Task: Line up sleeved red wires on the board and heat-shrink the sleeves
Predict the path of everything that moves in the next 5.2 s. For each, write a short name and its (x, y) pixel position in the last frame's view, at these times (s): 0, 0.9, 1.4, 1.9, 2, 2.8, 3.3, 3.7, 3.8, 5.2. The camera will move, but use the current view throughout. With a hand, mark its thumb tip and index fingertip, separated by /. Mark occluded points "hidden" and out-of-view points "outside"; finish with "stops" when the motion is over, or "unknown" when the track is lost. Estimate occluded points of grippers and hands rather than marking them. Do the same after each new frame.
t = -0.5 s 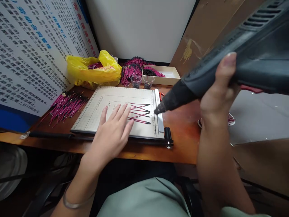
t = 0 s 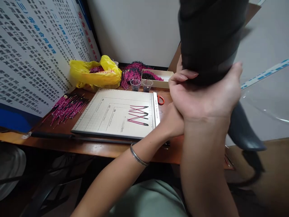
black heat gun: (212, 75) (195, 79) (192, 91) stops
bunch of red wires with black sleeves: (138, 115) (139, 115) (141, 121) (141, 125) (141, 124) (139, 125) (139, 125) (138, 125) (137, 126) (123, 102)
right hand: (233, 69)/(208, 62) (191, 84)/(187, 80) (186, 94)/(169, 96) (148, 128)/(151, 119) (148, 128)/(151, 120) (146, 127)/(148, 119) (144, 127)/(149, 119) (145, 127)/(149, 119) (147, 127)/(149, 119) (149, 126)/(151, 119)

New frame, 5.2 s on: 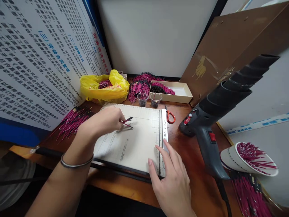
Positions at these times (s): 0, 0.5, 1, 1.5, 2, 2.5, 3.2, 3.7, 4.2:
left hand: (125, 124)/(120, 132) (101, 78)/(97, 79) (108, 87)/(103, 85) (112, 84)/(110, 85) (103, 80)/(104, 80) (95, 81)/(94, 81) (92, 118)/(91, 115) (91, 131)/(100, 127) (95, 121)/(98, 122)

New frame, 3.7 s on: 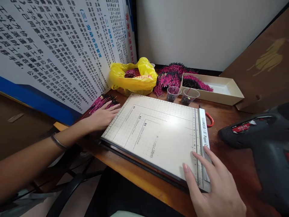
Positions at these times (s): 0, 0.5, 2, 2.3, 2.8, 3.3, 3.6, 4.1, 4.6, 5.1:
bunch of red wires with black sleeves: hidden hidden hidden hidden hidden hidden hidden hidden (123, 92) (172, 137)
left hand: (116, 120)/(123, 118) (120, 111)/(121, 112) (118, 107)/(116, 108) (121, 105)/(119, 108) (115, 107)/(112, 108) (115, 107)/(110, 108) (115, 108)/(111, 109) (113, 110)/(111, 110) (123, 98)/(121, 99) (167, 136)/(162, 136)

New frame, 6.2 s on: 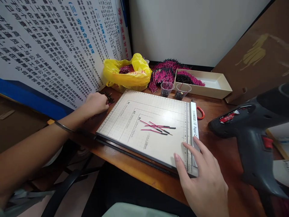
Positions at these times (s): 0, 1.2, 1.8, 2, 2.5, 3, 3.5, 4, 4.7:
bunch of red wires with black sleeves: (157, 128) (160, 127) (162, 130) (165, 131) (174, 134) (177, 136) (179, 138) (175, 136) (176, 135)
left hand: (107, 106)/(104, 105) (157, 120)/(154, 123) (165, 145)/(160, 123) (170, 154)/(165, 129) (186, 164)/(175, 134) (207, 180)/(190, 140) (185, 166)/(177, 138) (158, 143)/(160, 138) (172, 138)/(172, 137)
right hand: (177, 154)/(183, 144) (180, 130)/(176, 125) (178, 134)/(176, 136) (178, 134)/(175, 135) (184, 140)/(181, 140) (195, 138)/(190, 140) (186, 142)/(183, 140) (181, 145)/(179, 143) (184, 138)/(182, 140)

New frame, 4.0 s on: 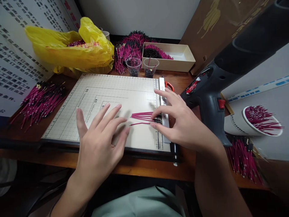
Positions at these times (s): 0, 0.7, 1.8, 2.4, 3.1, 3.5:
left hand: (126, 129)/(128, 122) (138, 119)/(139, 118) (140, 121)/(142, 123) (140, 122)/(141, 127) (139, 123)/(141, 127) (136, 125)/(135, 120)
right hand: (152, 124)/(150, 122) (152, 116)/(151, 118) (150, 120)/(151, 120) (150, 121)/(154, 125) (151, 122)/(153, 126) (153, 122)/(153, 126)

